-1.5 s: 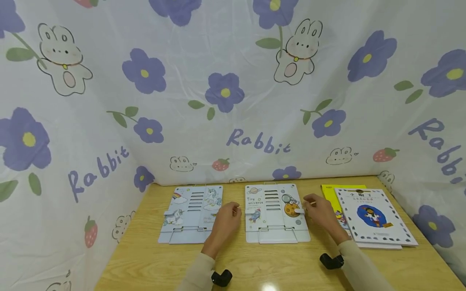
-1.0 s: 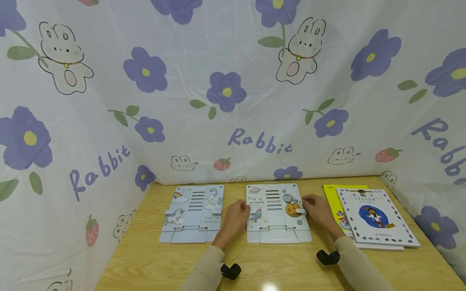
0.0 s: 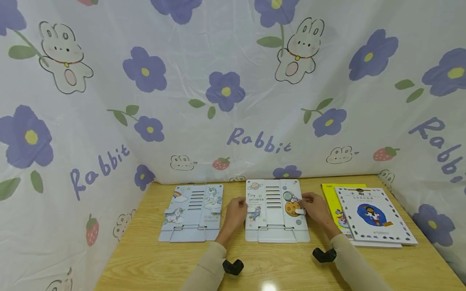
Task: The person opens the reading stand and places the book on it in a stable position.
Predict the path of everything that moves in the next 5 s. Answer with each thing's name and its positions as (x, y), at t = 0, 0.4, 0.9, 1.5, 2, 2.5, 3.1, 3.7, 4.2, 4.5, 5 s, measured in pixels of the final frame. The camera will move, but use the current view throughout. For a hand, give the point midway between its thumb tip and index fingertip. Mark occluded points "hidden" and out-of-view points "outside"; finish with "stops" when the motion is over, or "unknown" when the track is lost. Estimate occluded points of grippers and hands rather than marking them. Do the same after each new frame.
white space-themed reading stand: (275, 209) (275, 208) (276, 205) (277, 202) (276, 202) (273, 201) (269, 200) (265, 198) (264, 197) (264, 195) (263, 193)
left hand: (239, 199) (241, 198) (242, 194) (243, 188) (243, 184) (244, 180) (245, 177) (249, 173) (253, 169) (255, 170) (257, 186)
right hand: (293, 197) (294, 198) (296, 198) (298, 201) (296, 205) (292, 210) (282, 215) (270, 218) (263, 217) (258, 216) (256, 215)

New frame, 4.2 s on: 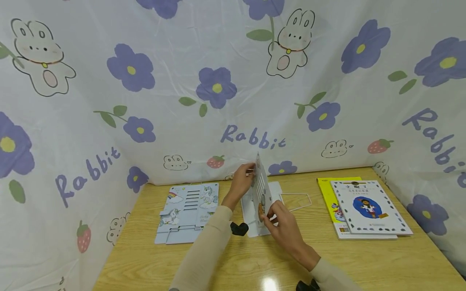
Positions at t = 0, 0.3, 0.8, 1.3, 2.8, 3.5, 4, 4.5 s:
left hand: (248, 167) (249, 168) (252, 184) (255, 197) stops
right hand: (259, 216) (254, 215) (252, 214) (250, 211) (299, 196) (302, 206) (300, 204) (297, 190)

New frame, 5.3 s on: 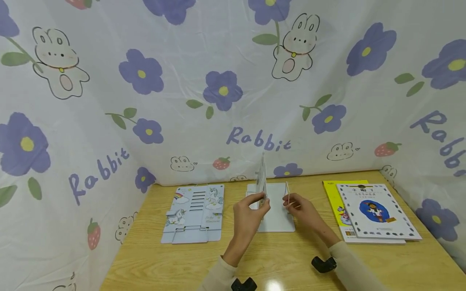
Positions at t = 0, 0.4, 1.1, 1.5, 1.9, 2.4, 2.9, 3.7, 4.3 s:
white space-themed reading stand: (264, 191) (264, 191) (265, 190) (269, 191) (271, 191) (271, 192) (271, 191) (272, 195) (272, 195)
left hand: (261, 196) (262, 196) (264, 197) (272, 199) (276, 201) (277, 201) (271, 198) (255, 177) (258, 173)
right hand: (278, 202) (276, 203) (275, 207) (276, 207) (277, 207) (277, 206) (279, 207) (272, 217) (266, 213)

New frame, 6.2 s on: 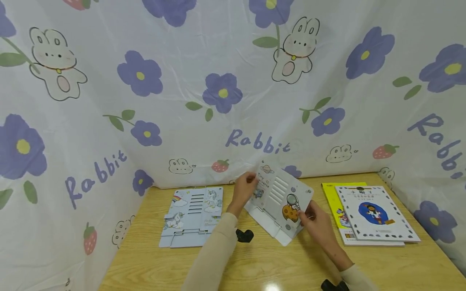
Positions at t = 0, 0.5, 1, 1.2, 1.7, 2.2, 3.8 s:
white space-themed reading stand: (279, 201) (280, 199) (280, 196) (280, 195) (279, 191) stops
left hand: (251, 177) (247, 180) (246, 184) (246, 185) (245, 184) (245, 183) (258, 183)
right hand: (292, 209) (299, 202) (301, 192) (301, 190) (299, 184) (298, 182) (326, 185)

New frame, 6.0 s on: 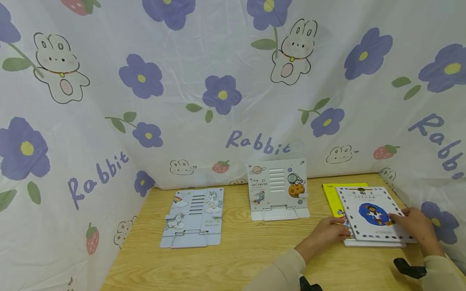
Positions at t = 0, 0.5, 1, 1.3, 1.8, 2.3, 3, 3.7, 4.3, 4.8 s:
white book with blue circle cover: hidden (374, 214) (375, 211) (375, 207) (373, 201) (363, 195) (347, 189) (331, 184) (317, 182) (308, 180)
left hand: (340, 223) (341, 224) (340, 223) (338, 219) (332, 206) (331, 198) (317, 191) (303, 188) (289, 185) (280, 182)

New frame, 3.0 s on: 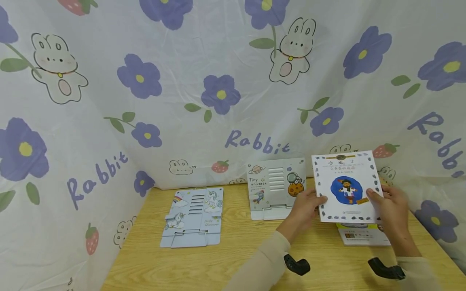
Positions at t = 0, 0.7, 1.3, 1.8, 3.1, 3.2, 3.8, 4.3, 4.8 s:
white book with blue circle cover: (347, 188) (330, 183) (317, 181) (307, 179) (285, 170) (282, 170) (279, 171) (278, 174) (278, 178)
left hand: (316, 191) (302, 187) (288, 185) (279, 182) (257, 173) (256, 173) (253, 174) (253, 177) (251, 179)
right hand: (363, 185) (345, 180) (331, 177) (320, 177) (298, 170) (295, 170) (294, 170) (294, 173) (293, 176)

